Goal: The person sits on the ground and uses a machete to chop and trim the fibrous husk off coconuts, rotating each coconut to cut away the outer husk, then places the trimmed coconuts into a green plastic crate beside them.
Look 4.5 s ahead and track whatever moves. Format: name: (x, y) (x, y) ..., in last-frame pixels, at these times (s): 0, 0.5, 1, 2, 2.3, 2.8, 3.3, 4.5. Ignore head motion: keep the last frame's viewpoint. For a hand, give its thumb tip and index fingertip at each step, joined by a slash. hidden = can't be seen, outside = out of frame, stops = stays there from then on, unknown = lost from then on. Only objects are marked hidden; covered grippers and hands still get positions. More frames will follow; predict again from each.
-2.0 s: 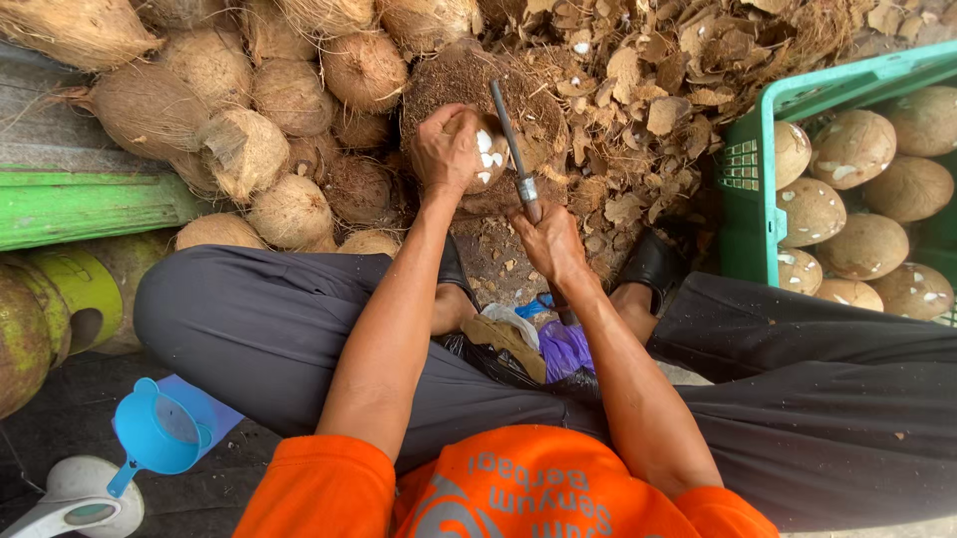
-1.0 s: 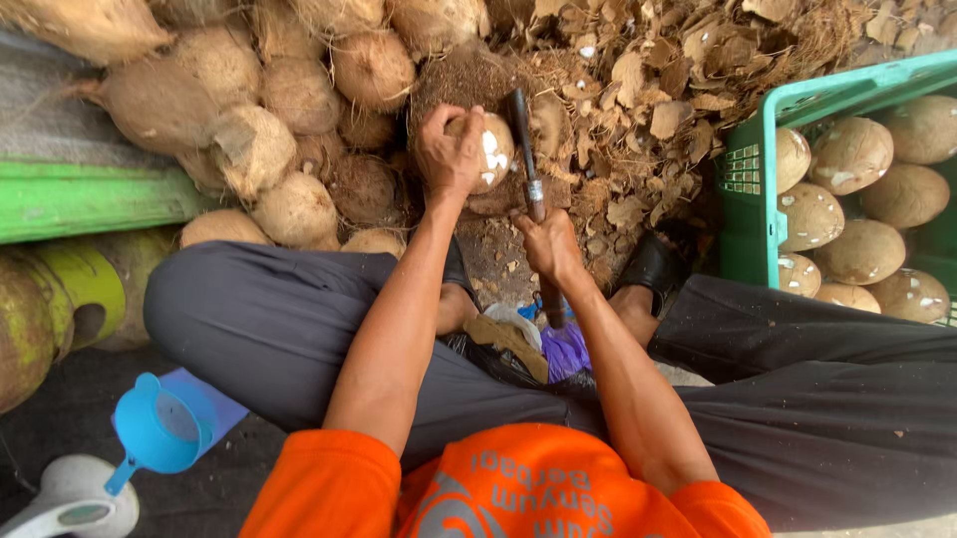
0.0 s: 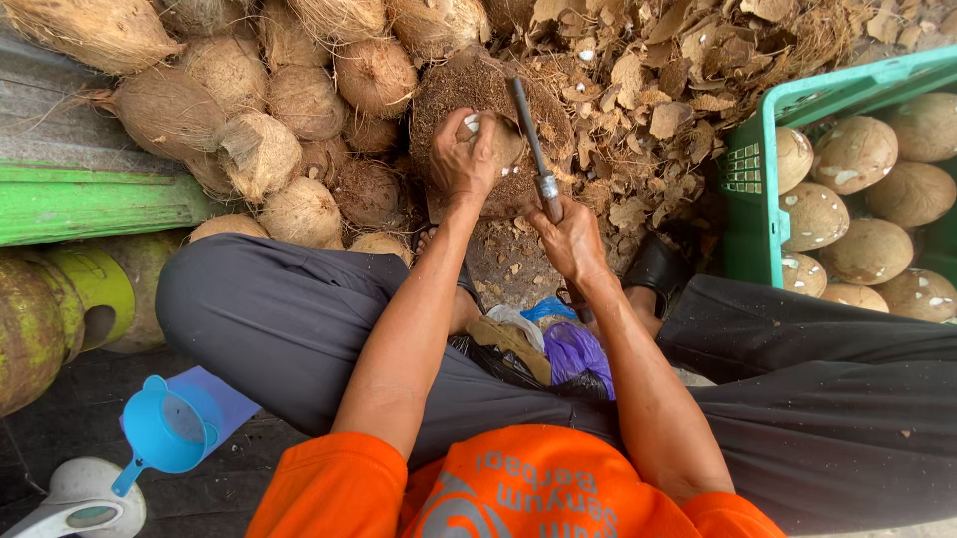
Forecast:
machete with wooden handle: (547, 185) (555, 182) (540, 190) (561, 176) (541, 188) (578, 172) (569, 167) (585, 166)
smooth coconut with white patches: (481, 148) (488, 150) (485, 146) (488, 147) (484, 150) (485, 152) (516, 145) (939, 187)
left hand: (490, 107)/(478, 111) (491, 116)/(473, 121) (477, 102)/(476, 134) (486, 106)/(485, 117) (490, 111)/(483, 121) (515, 115)/(491, 115) (530, 173)/(509, 92) (489, 82)/(482, 72)
right hand: (527, 209)/(542, 230) (536, 204)/(548, 225) (533, 207)/(542, 227) (538, 195)/(555, 220) (531, 212)/(534, 221) (556, 197)/(575, 218) (546, 192)/(553, 207) (549, 185)/(562, 203)

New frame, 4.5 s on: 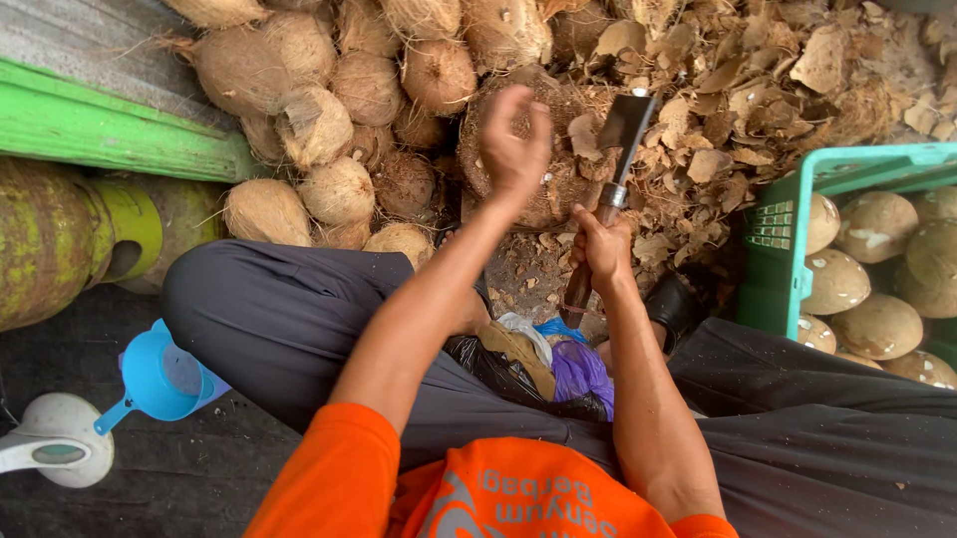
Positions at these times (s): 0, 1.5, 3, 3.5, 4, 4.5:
machete with wooden handle: (613, 194) (622, 182) (601, 202) (577, 206) (576, 210) (581, 201)
reddish-brown fibrous coconut: (440, 76) (418, 121) (528, 146) stops
left hand: (539, 99)/(533, 89) (459, 97)/(380, 69) (533, 196)/(517, 96) (545, 195)/(506, 96) (544, 181)/(530, 93) (533, 134)/(485, 125)
right hand: (576, 207)/(585, 226) (608, 206)/(614, 204) (571, 217)/(574, 230) (552, 231)/(559, 244) (548, 227)/(561, 241) (563, 232)/(573, 229)

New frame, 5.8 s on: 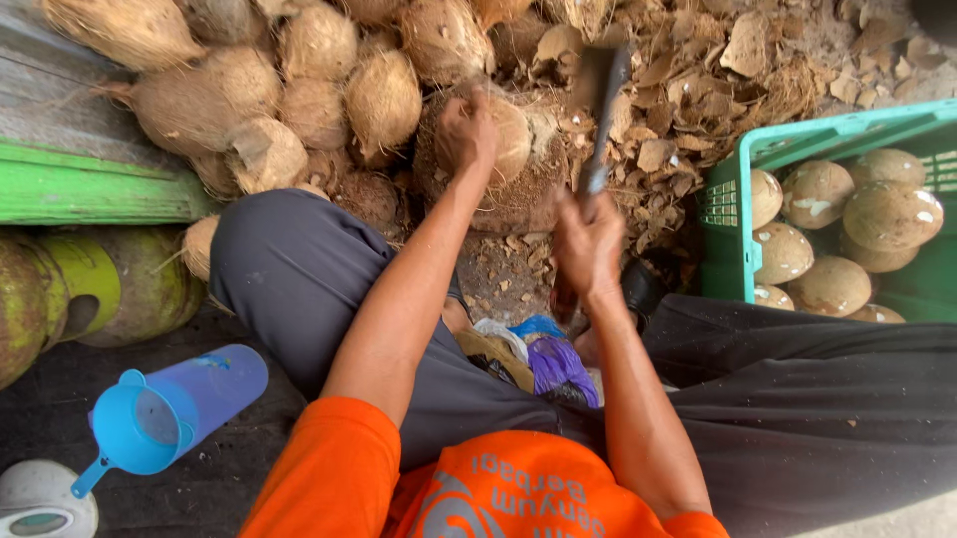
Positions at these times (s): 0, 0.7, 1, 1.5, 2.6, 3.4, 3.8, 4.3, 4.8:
machete with wooden handle: (594, 176) (639, 170) (539, 208) (547, 213) (590, 175) (542, 211) (532, 211) (616, 171) (594, 177)
reddish-brown fibrous coconut: (493, 140) (491, 146) (480, 150) (486, 157) (492, 161) (485, 151) (479, 152) (473, 156) (477, 166)
tuft of coconut husk fiber: hidden hidden hidden hidden hidden hidden (534, 155) (534, 155) (510, 212)
left hand: (475, 81)/(476, 111) (482, 92)/(479, 114) (484, 101)/(457, 104) (487, 119)/(468, 108) (488, 126)/(470, 127) (490, 109)/(450, 103) (474, 104)/(450, 111) (468, 118)/(450, 125) (477, 145)/(472, 121)
right hand: (564, 192)/(576, 219) (591, 174)/(587, 205) (519, 229)/(527, 241) (532, 213)/(535, 231) (546, 202)/(562, 230) (521, 228)/(524, 242) (513, 226)/(523, 245) (592, 188)/(598, 208) (516, 181)/(526, 165)

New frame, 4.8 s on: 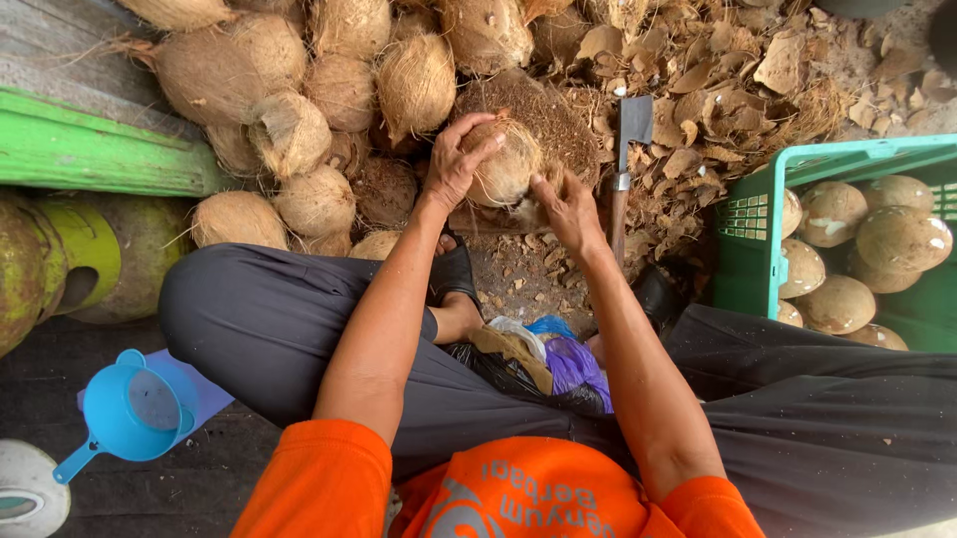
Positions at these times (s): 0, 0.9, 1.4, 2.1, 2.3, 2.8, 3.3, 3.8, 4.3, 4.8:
machete with wooden handle: (621, 181) (621, 181) (621, 181) (621, 181) (621, 181) (621, 181) (621, 181) (659, 137) (596, 197) (624, 195)
reddish-brown fibrous coconut: (498, 161) (494, 151) (469, 148) (475, 156) (473, 155) (468, 160) (489, 154) (509, 157) (519, 148) (525, 144)
tuft of coconut husk fiber: (526, 211) (512, 226) (664, 199) hidden hidden hidden hidden hidden hidden hidden
left hand: (501, 140)/(495, 116) (537, 157)/(482, 113) (503, 140)/(468, 106) (499, 142)/(477, 118) (489, 131)/(470, 116) (482, 132)/(464, 118) (493, 116)/(480, 125) (501, 107)/(498, 132) (510, 85)/(491, 106) (521, 87)/(512, 108)
right hand: (537, 180)/(546, 164) (497, 233)/(511, 239) (637, 201)/(631, 210) (522, 169)/(530, 160) (540, 220)/(544, 224) (814, 116)/(813, 120) (589, 226)/(625, 203) (628, 178)/(638, 163) (575, 226)/(576, 236) (596, 214)/(604, 235)

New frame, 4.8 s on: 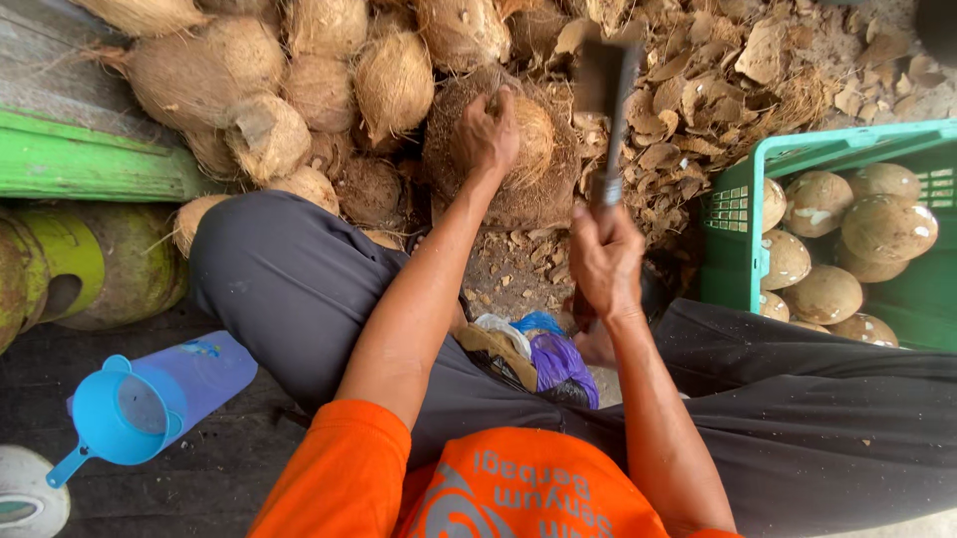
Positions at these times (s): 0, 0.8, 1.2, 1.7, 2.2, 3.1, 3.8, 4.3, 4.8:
machete with wooden handle: (607, 190) (584, 186) (579, 192) (558, 203) (607, 184) (574, 186) (597, 187) (589, 192) (560, 194)
reddish-brown fibrous coconut: (511, 140) (509, 143) (511, 145) (499, 149) (509, 140) (513, 142) (508, 151) (493, 147) (499, 146)
left hand: (505, 83)/(498, 103) (506, 93)/(504, 122) (507, 94)/(504, 115) (491, 96)/(491, 126) (497, 85)/(501, 124) (504, 94)/(506, 125) (527, 95)/(509, 102) (483, 85)/(477, 122) (489, 97)/(495, 116)
right hand: (579, 210)/(588, 231) (561, 209)/(569, 227) (556, 204)/(563, 224) (537, 221)/(548, 247) (573, 202)/(582, 227) (550, 209)/(564, 236) (571, 209)/(578, 229) (557, 207)/(566, 229) (536, 212)/(558, 240)

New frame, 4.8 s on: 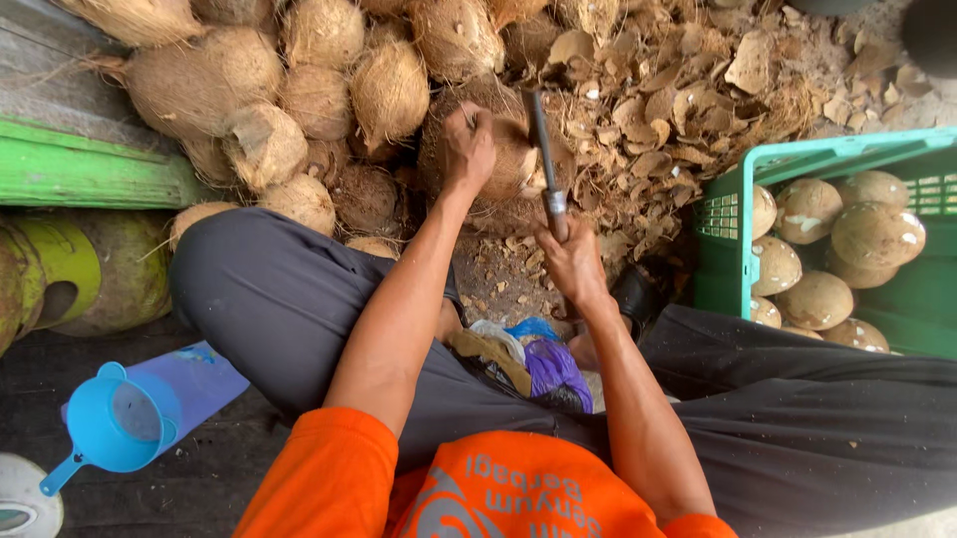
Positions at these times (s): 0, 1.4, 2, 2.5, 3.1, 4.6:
machete with wooden handle: (555, 200) (583, 200) (576, 201) (602, 177) (567, 216) (602, 200)
left hand: (484, 105)/(491, 123) (482, 98)/(486, 127) (482, 103)/(489, 131) (489, 105)/(477, 137) stops
right hand: (531, 218)/(553, 246) (556, 210)/(555, 228) (547, 213)/(557, 231) (573, 202)/(580, 224) (544, 224)/(544, 239) (561, 212)/(562, 247)

